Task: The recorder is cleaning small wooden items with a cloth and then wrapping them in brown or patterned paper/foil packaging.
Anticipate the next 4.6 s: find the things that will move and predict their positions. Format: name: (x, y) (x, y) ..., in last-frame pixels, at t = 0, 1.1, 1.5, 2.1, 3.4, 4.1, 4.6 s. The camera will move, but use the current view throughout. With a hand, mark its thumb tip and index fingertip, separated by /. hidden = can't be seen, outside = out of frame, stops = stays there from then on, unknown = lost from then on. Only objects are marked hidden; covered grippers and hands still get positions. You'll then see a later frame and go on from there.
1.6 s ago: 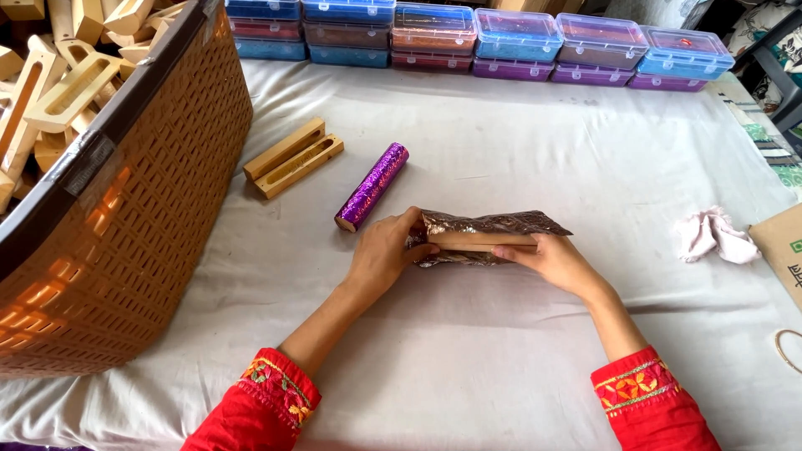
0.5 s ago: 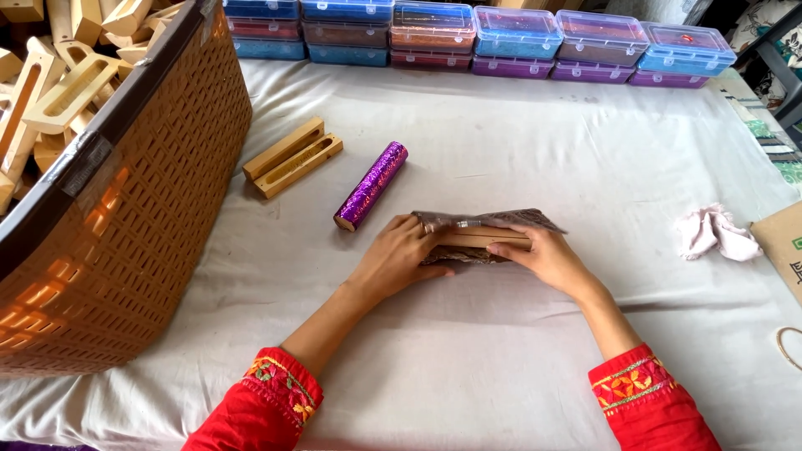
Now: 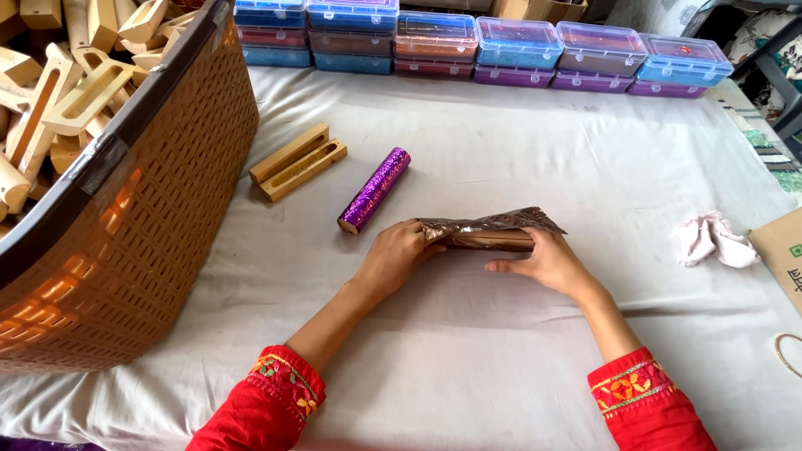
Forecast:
wooden case with brown foil wrapping: (481, 238) (473, 249) (471, 246) (461, 257) (452, 254) (469, 253) (471, 256)
brown and silver foil sheet: (489, 224) (476, 221) (461, 215) (457, 229) (449, 242) (467, 225) (479, 237)
left hand: (441, 247)/(435, 241) (452, 261)/(457, 234) (453, 260)/(450, 232) (441, 270)/(436, 248) (447, 270)/(438, 242) (448, 267)/(441, 243) (443, 254)/(430, 220)
right hand: (488, 266)/(503, 239) (493, 239)/(497, 236) (483, 262)/(485, 234) (572, 271)/(599, 217) (475, 292)/(481, 276) (489, 269)/(491, 246) (488, 270)/(491, 251)

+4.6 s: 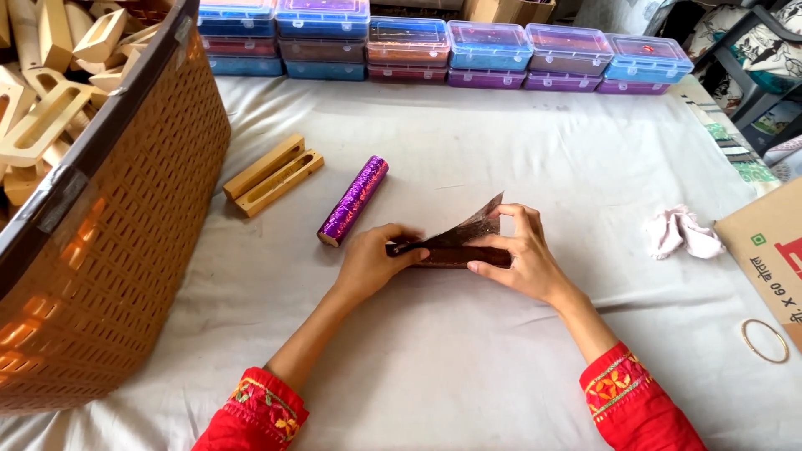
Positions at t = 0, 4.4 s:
right hand: (471, 269)/(473, 250) (734, 191)/(757, 162)

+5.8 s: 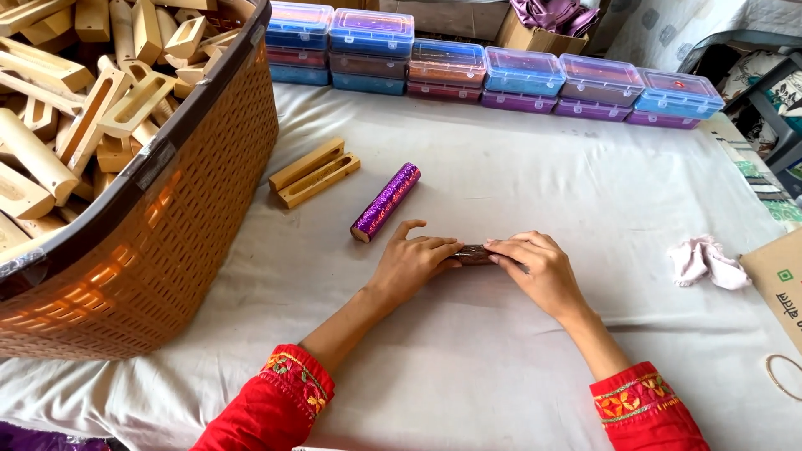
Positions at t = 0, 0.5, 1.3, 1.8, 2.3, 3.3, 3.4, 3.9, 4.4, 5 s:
wooden case with brown foil wrapping: (471, 254) (466, 254) (469, 249) (368, 178) (365, 192) (354, 199) stops
slotted wooden case half: (320, 180) (320, 180) (320, 180) (320, 180) (320, 180) (325, 181) (325, 183) (289, 191) (348, 167) (490, 266)
slotted wooden case half: (307, 164) (307, 164) (307, 164) (307, 164) (307, 164) (308, 172) (311, 174) (271, 182) (327, 152) (467, 243)
small pale pink cloth: (707, 263) (707, 263) (707, 263) (707, 263) (707, 263) (707, 263) (707, 263) (707, 263) (672, 247) (631, 229)
left hand: (459, 265)/(459, 246) (456, 259)/(453, 242) (447, 260)/(452, 238) (361, 195)/(349, 184) (347, 192)/(340, 203) (319, 194)/(287, 160) (318, 196)/(294, 176) (288, 205)/(262, 201) (349, 209)/(327, 200) (446, 254)/(444, 235)
right hand: (495, 259)/(490, 247) (489, 264)/(485, 243) (485, 263)/(483, 241) (496, 255)/(490, 240) (496, 257)/(490, 243) (498, 261)/(491, 245) (498, 262)/(492, 247) (523, 252)/(521, 232) (659, 250)/(687, 231) (632, 233)/(633, 210)

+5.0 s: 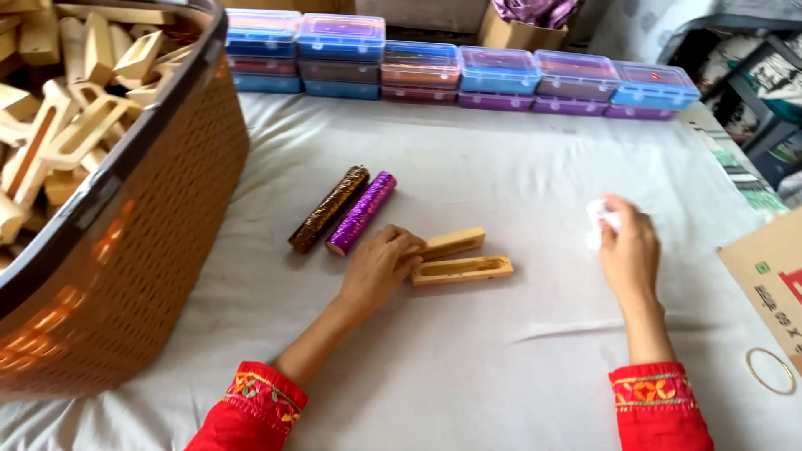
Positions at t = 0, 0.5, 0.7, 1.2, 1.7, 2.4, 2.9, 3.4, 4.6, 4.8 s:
slotted wooden case half: (462, 269) (460, 271) (461, 270) (461, 264) (472, 259) (482, 286) (477, 256) (474, 262) (461, 258) (469, 252)
small pale pink cloth: (603, 222) (561, 240) (563, 239) (505, 250) (592, 210) (607, 208) (448, 278) (455, 278) (503, 238) (434, 266)
left hand: (421, 258)/(419, 239) (438, 272)/(429, 257) (436, 302)/(435, 257) (442, 294)/(440, 234) (445, 288)/(443, 250) (457, 336)/(458, 292) (447, 302)/(436, 253) (445, 298)/(434, 245) (444, 287)/(430, 239) (440, 284)/(429, 237)
right hand: (605, 226)/(604, 203) (561, 247)/(554, 230) (565, 239)/(557, 222) (506, 259)/(497, 245) (593, 210)/(599, 197) (607, 207)/(615, 193) (470, 284)/(460, 272) (470, 284)/(463, 274) (504, 258)/(489, 245) (457, 282)/(442, 269)

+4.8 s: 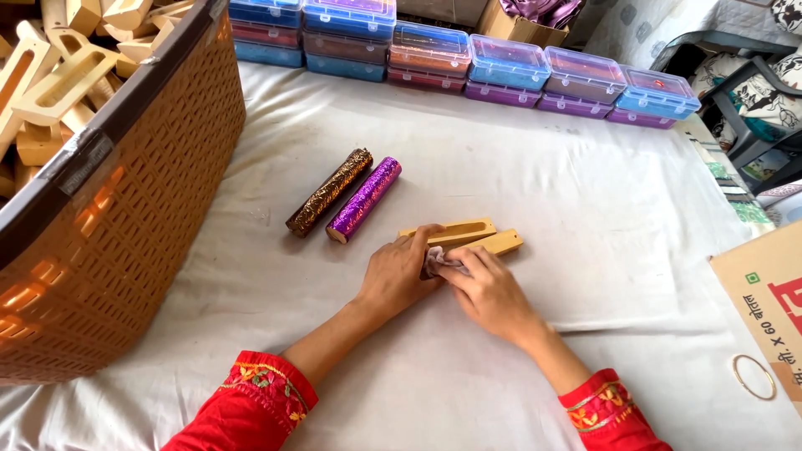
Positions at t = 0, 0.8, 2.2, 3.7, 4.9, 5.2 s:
small pale pink cloth: (437, 261) (507, 232) (453, 256) (441, 265) (488, 245) (488, 254)
left hand: (445, 280)/(437, 230) (446, 281)/(437, 230) (440, 276)/(433, 241) (442, 276)/(437, 236) (448, 283)/(442, 245) (449, 287)/(440, 248)
right hand: (462, 279)/(447, 264) (511, 256)/(494, 243) (480, 265)/(461, 251) (467, 277)/(455, 268) (499, 259)/(487, 254) (499, 264)/(487, 258)

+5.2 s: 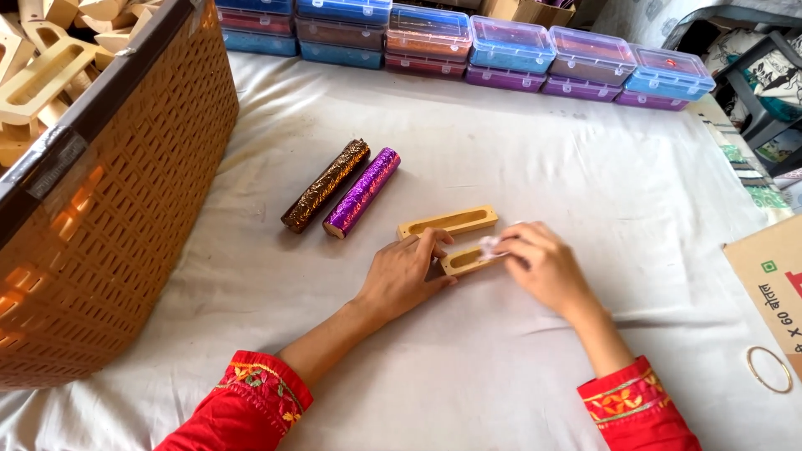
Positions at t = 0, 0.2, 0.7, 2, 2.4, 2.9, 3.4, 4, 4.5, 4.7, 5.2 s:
small pale pink cloth: (493, 247) (489, 248) (491, 235) (508, 238) (457, 254) (462, 258) (471, 260) (493, 267) (464, 261) (526, 240) (535, 234)
left hand: (453, 281)/(443, 242) (454, 282)/(444, 243) (455, 281)/(443, 241) (455, 282)/(444, 237) (457, 272)/(432, 258) (449, 271)/(435, 254) (453, 279)/(445, 258) (456, 287)/(453, 271) (450, 281)/(448, 234) stops
right hand: (505, 257)/(492, 250) (496, 258)/(487, 254) (500, 253)/(490, 245) (514, 248)/(501, 243) (485, 259)/(468, 243) (486, 262)/(474, 252) (490, 260)/(478, 256) (499, 266)/(492, 261) (481, 271)/(467, 262) (522, 251)/(514, 242) (536, 241)/(524, 236)

